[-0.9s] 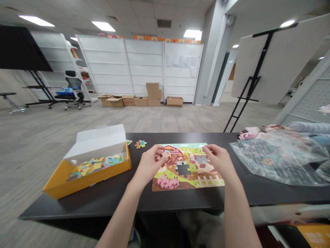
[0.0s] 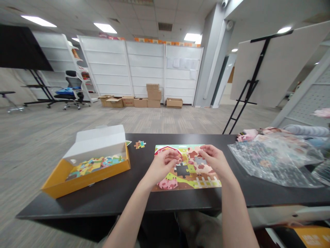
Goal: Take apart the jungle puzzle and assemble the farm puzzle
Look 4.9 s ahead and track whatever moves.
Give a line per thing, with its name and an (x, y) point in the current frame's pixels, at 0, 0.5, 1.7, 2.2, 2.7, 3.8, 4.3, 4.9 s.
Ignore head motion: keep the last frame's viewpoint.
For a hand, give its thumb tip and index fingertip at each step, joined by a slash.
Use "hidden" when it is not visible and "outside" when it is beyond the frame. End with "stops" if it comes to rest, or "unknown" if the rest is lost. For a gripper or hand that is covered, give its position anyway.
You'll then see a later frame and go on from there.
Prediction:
pink cow puzzle piece: (197, 152) (202, 154) (199, 157) (198, 161) (198, 163) stops
teal and orange puzzle piece: (140, 145) (140, 145) (140, 145) (140, 145) (140, 145) (144, 146) (150, 154) (150, 154)
left hand: (179, 161)/(178, 157) (173, 163)/(175, 162) (173, 163)/(176, 160) (167, 165)/(170, 163) (164, 163)/(165, 162) (151, 154)/(149, 149) (150, 156)/(148, 153) (148, 156)/(148, 147)
right hand: (198, 151)/(200, 150) (202, 154)/(204, 153) (202, 154)/(202, 152) (204, 160)/(201, 154) (199, 160)/(198, 161) (201, 155)/(200, 156) (201, 155)/(200, 155) (196, 156)/(196, 157)

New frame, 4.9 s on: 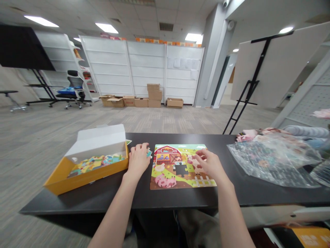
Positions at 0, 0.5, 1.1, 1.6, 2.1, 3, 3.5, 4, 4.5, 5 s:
teal and orange puzzle piece: (149, 154) (159, 146) (178, 160) (180, 167) (180, 168) (180, 167) (173, 161) stops
empty clear plastic bag: (272, 162) (272, 162) (272, 162) (272, 162) (272, 162) (272, 162) (272, 162) (265, 161) (243, 151) (224, 141)
left hand: (147, 156)/(147, 147) (156, 146)/(152, 142) (174, 165)/(175, 163) (174, 170)/(176, 172) (178, 173)/(178, 174) (189, 189)/(185, 175) (179, 180)/(177, 169) stops
right hand: (195, 156)/(194, 156) (189, 155)/(188, 156) (183, 160)/(184, 157) (187, 168)/(186, 166) (188, 171)/(186, 169) (189, 170)/(185, 167) (195, 162)/(194, 163) (236, 165)/(241, 168) (228, 156)/(229, 153) (222, 152)/(220, 145)

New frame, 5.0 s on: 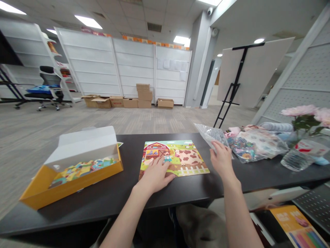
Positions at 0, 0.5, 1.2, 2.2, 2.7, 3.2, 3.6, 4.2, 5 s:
empty clear plastic bag: (214, 138) (259, 133) (200, 122) (162, 143) (157, 142) (156, 143) (148, 136) (148, 134) (181, 133)
clear bag of blue puzzle pieces: (254, 147) (254, 147) (254, 147) (254, 147) (249, 149) (241, 144) (230, 136) (177, 154) (186, 155)
left hand: (175, 175)/(170, 166) (174, 175)/(171, 165) (181, 158)/(177, 149) (166, 156)/(163, 151) (161, 155)/(159, 146) (161, 155)/(159, 147) (156, 149)/(148, 138) (155, 149)/(151, 137) (177, 148)/(170, 137)
right hand: (213, 148)/(210, 142) (238, 151)/(238, 142) (193, 150)/(190, 140) (235, 156)/(242, 157) (241, 153)/(248, 155) unknown

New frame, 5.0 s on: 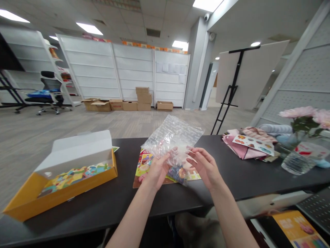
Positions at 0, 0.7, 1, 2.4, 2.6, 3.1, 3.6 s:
empty clear plastic bag: (172, 139) hidden hidden (252, 148) stops
clear bag of blue puzzle pieces: (179, 167) (179, 167) (179, 167) (161, 164) (159, 163) (154, 166) (159, 166)
left hand: (172, 153)/(166, 142) (176, 158)/(167, 142) (171, 157)/(165, 144) (141, 166)/(143, 164) (146, 167)/(144, 168) (153, 169)/(145, 167) (141, 163)/(141, 159)

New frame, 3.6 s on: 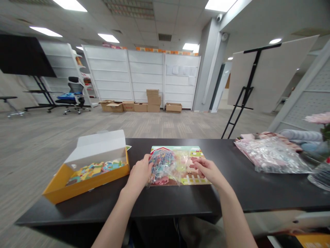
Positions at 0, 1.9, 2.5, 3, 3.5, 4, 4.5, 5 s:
clear bag of blue puzzle pieces: (169, 167) (167, 174) (164, 172) (165, 174) (166, 173) (162, 174) (165, 173) (161, 175)
left hand: (151, 163)/(152, 159) (163, 173)/(162, 158) (163, 172)/(159, 155) (163, 171)/(159, 155) (164, 171)/(157, 152) (159, 165)/(152, 152) (158, 163)/(155, 154) (155, 157)/(156, 156)
right hand: (191, 162)/(191, 165) (165, 160)/(166, 154) (161, 159)/(162, 156) (160, 162)/(163, 156) unknown

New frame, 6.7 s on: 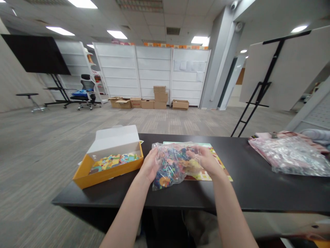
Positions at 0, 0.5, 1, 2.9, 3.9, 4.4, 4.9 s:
dark blue puzzle pieces: (186, 154) (212, 163) (216, 160) (216, 160) (204, 154) (199, 160) (197, 161)
left hand: (159, 147)/(160, 148) (162, 148)/(163, 148) (168, 151)/(166, 149) (167, 152)/(165, 149) (161, 153)/(160, 150) (160, 153)/(161, 149) (158, 153)/(160, 149)
right hand: (187, 153)/(184, 151) (214, 158)/(213, 159) (189, 157)/(186, 157) unknown

